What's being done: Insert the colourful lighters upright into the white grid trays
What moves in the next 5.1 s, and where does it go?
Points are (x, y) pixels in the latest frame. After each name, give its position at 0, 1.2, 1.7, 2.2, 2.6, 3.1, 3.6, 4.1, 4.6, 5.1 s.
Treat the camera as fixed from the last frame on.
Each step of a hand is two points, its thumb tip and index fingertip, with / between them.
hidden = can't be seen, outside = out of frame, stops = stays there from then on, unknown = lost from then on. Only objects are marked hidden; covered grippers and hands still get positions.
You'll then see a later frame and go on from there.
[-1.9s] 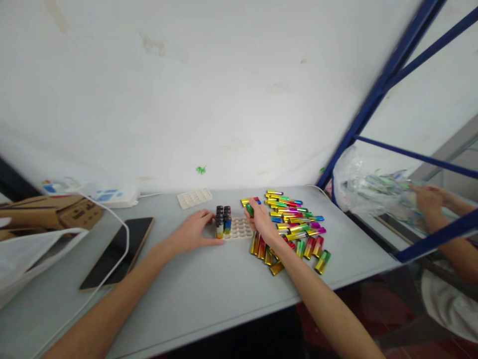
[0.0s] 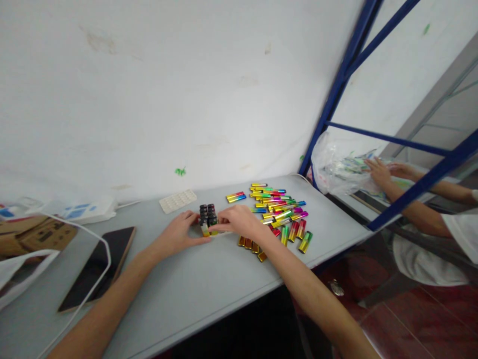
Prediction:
green and gold lighter: (213, 226) (204, 231) stops
green and gold lighter: hidden (263, 214) (219, 203) (229, 208) (219, 205) (214, 217) (213, 215) stops
green and gold lighter: hidden hidden hidden hidden hidden hidden hidden hidden (276, 200) (234, 206)
right hand: (208, 229)/(226, 229) (271, 203)/(263, 201) (224, 200)/(224, 201) (227, 205)/(238, 214) (224, 205)/(225, 212) (216, 216)/(226, 220) (221, 219)/(225, 216) (284, 219)/(277, 217) (276, 201)/(272, 196) (229, 193)/(227, 204)

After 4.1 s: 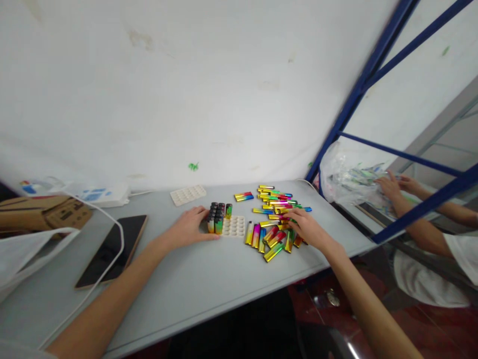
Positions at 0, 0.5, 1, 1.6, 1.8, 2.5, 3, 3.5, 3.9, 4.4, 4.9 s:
green and gold lighter: hidden (284, 201) (242, 199) (248, 202) (246, 199) (229, 213) stops
silver and gold lighter: hidden hidden hidden hidden hidden hidden (265, 223) (264, 219) (256, 200) (241, 203) (245, 200)
right hand: (290, 221)/(282, 218) (285, 203)/(280, 198) (242, 190)/(237, 201) (246, 192)/(247, 211) (247, 190)/(238, 205) (228, 213)/(232, 213) (250, 202)/(254, 208) (268, 219)/(266, 220) (256, 190)/(256, 199) (234, 199)/(242, 212) (240, 199)/(242, 209)

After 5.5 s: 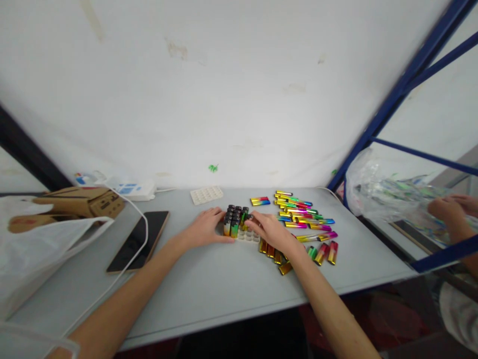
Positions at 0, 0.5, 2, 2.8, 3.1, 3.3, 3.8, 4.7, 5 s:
red and gold lighter: (259, 199) (259, 199) (264, 208) (271, 208) (267, 208) (265, 208) (254, 218) (244, 225) (244, 225)
right hand: (246, 222)/(251, 227) (246, 222)/(252, 226) (264, 199)/(268, 209) (268, 198)/(272, 215) unknown

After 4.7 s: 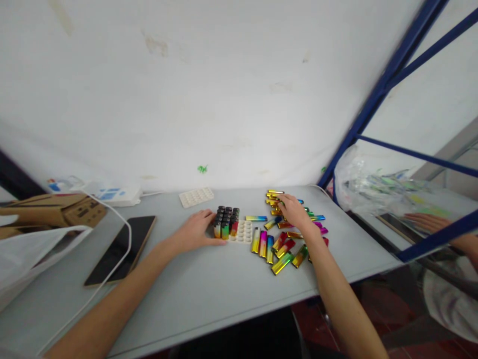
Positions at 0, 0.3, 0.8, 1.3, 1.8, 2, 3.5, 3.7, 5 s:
green and gold lighter: hidden (276, 206) (274, 201) (263, 202) (258, 209) (250, 211) (234, 232) (233, 230) (231, 228)
right hand: (279, 202)/(274, 199) (274, 209)/(271, 205) (266, 198)/(267, 199) (258, 199)/(260, 210) (251, 206)/(255, 216) (247, 211)/(252, 221) (230, 235)/(241, 235) (229, 237)/(243, 236) (264, 200)/(265, 204)

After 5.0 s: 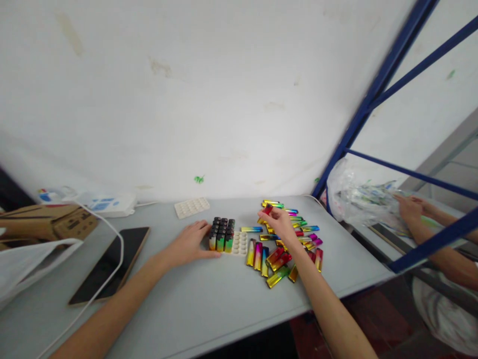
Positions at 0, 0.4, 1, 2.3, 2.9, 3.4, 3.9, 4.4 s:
red and gold lighter: (265, 213) (257, 213) (257, 216) (237, 220) stops
blue and gold lighter: (252, 229) (252, 229) (252, 229) (252, 229) (251, 211) (254, 215) stops
right hand: (259, 211)/(261, 215) (255, 210)/(254, 219) (253, 213)/(251, 223) (256, 222)/(252, 216) (250, 214)/(247, 215) (253, 203)/(251, 213) (252, 205)/(254, 225) (251, 206)/(251, 224)

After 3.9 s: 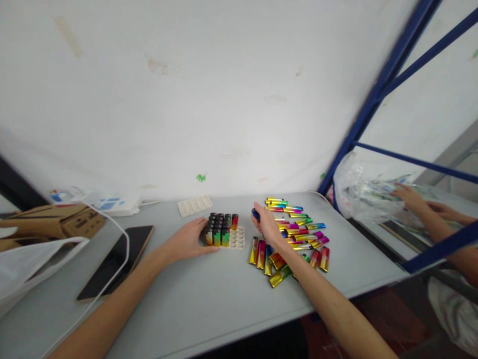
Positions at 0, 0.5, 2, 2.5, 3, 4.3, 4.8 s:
blue and gold lighter: (255, 214) (254, 215) (239, 224) (234, 224) stops
green and gold lighter: hidden hidden hidden hidden (281, 199) (258, 213) (254, 218)
right hand: (254, 203)/(257, 224) (253, 204)/(254, 222) (237, 225)/(240, 224) (265, 209)/(264, 210) (275, 202)/(276, 194) (253, 203)/(252, 213) (243, 213)/(255, 225)

